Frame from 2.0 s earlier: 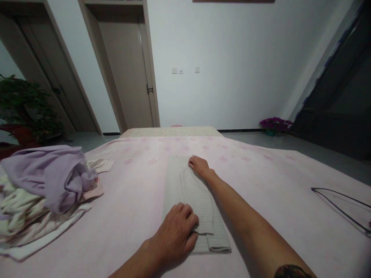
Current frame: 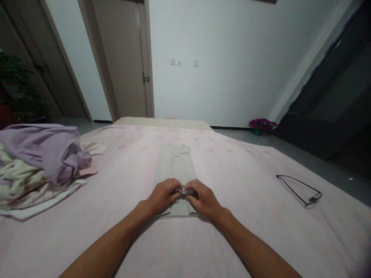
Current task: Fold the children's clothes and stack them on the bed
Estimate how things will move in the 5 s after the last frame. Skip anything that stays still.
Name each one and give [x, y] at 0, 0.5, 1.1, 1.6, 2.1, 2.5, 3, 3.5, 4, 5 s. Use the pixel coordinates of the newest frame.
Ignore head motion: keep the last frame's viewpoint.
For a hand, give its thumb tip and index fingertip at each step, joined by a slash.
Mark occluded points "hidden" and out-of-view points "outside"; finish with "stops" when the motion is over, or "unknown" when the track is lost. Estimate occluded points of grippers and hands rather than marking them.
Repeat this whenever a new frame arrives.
left hand: [179, 193]/[180, 192] [180, 193]/[179, 193] [181, 193]/[180, 194] [182, 193]/[177, 195] [182, 192]/[177, 194] [182, 192]/[181, 187] [183, 193]/[181, 195] [169, 195]/[167, 194] [156, 197]/[167, 195] [164, 178]/[160, 185]
right hand: [191, 196]/[187, 192] [189, 194]/[189, 196] [190, 194]/[186, 191] [188, 195]/[187, 194] [189, 193]/[186, 189] [188, 193]/[187, 193] [187, 195]/[187, 193] [188, 197]/[185, 197] [189, 200]/[187, 201] [188, 201]/[186, 203]

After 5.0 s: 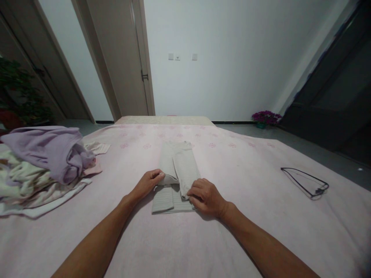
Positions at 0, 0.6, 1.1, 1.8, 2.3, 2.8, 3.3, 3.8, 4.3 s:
left hand: [166, 175]/[163, 182] [165, 173]/[162, 180] [166, 174]/[163, 181] [171, 186]/[168, 187] [171, 180]/[167, 187] [171, 182]/[170, 181] [168, 192]/[170, 192] [168, 191]/[171, 189] [168, 183]/[170, 185]
right hand: [191, 197]/[189, 199] [173, 182]/[172, 179] [174, 181]/[175, 178] [176, 179]/[176, 181] [175, 179]/[176, 178] [175, 179]/[175, 181] [178, 177]/[176, 178] [179, 177]/[176, 178] [191, 170]/[189, 166]

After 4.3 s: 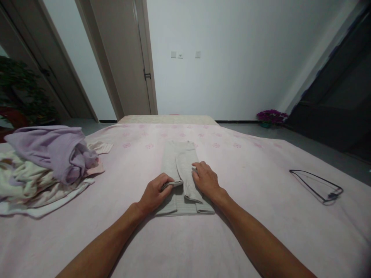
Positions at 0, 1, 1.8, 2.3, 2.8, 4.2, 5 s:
left hand: [171, 185]/[173, 186] [179, 205]/[183, 204] [188, 172]/[185, 178] [187, 166]/[188, 157] [187, 167]/[189, 157] [193, 185]/[203, 178] [178, 207]/[186, 188]
right hand: [195, 171]/[193, 166] [188, 178]/[184, 171] [193, 158]/[189, 153] [198, 141]/[196, 139] [192, 142]/[191, 139] [189, 153]/[189, 146] [183, 178]/[181, 167]

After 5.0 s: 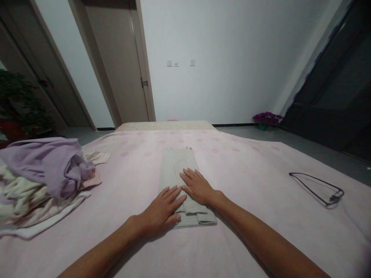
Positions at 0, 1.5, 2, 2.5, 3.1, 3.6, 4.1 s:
left hand: [179, 219]/[186, 198] [155, 203]/[163, 201] [157, 201]/[164, 201] [158, 201]/[166, 198] [160, 197]/[167, 194] [162, 176]/[159, 183] [160, 173]/[160, 173]
right hand: [182, 187]/[181, 175] [205, 187]/[194, 184] [202, 186]/[196, 186] [200, 194]/[194, 185] [200, 194]/[195, 188] [196, 172]/[195, 176] [199, 171]/[195, 169]

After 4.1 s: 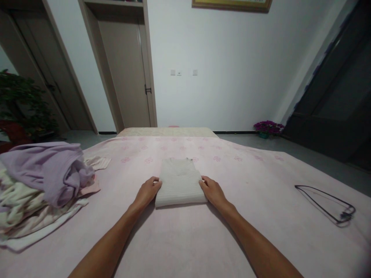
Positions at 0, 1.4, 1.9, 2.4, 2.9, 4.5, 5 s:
pale green ribbed child's top: [180, 184] [180, 183] [179, 182] [176, 182] [176, 189] [175, 177] [175, 177]
left hand: [161, 182]/[160, 182] [156, 205]/[163, 185] [157, 187]/[163, 184] [154, 187]/[159, 189] [156, 202]/[161, 195] [158, 176]/[155, 172] [158, 177]/[152, 172]
right hand: [201, 181]/[197, 178] [204, 193]/[199, 178] [202, 197]/[196, 180] [199, 195]/[193, 182] [198, 193]/[193, 184] [194, 174]/[195, 171] [193, 176]/[194, 170]

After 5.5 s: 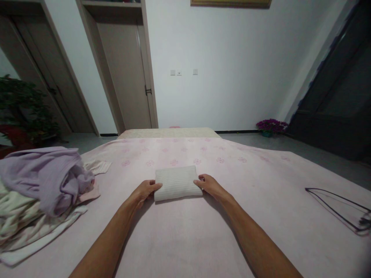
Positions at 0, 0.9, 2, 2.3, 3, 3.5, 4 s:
pale green ribbed child's top: [177, 183] [181, 193] [181, 194] [180, 196] [179, 194] [175, 175] [219, 129]
left hand: [164, 185]/[163, 187] [153, 193]/[159, 192] [184, 206]/[184, 185] [175, 217]/[183, 195] [157, 188]/[158, 187] [155, 186]/[155, 182] [159, 186]/[159, 184]
right hand: [195, 181]/[196, 180] [207, 185]/[203, 185] [184, 193]/[180, 179] [184, 198]/[180, 183] [179, 213]/[171, 193] [189, 179]/[184, 179] [229, 136]/[225, 129]

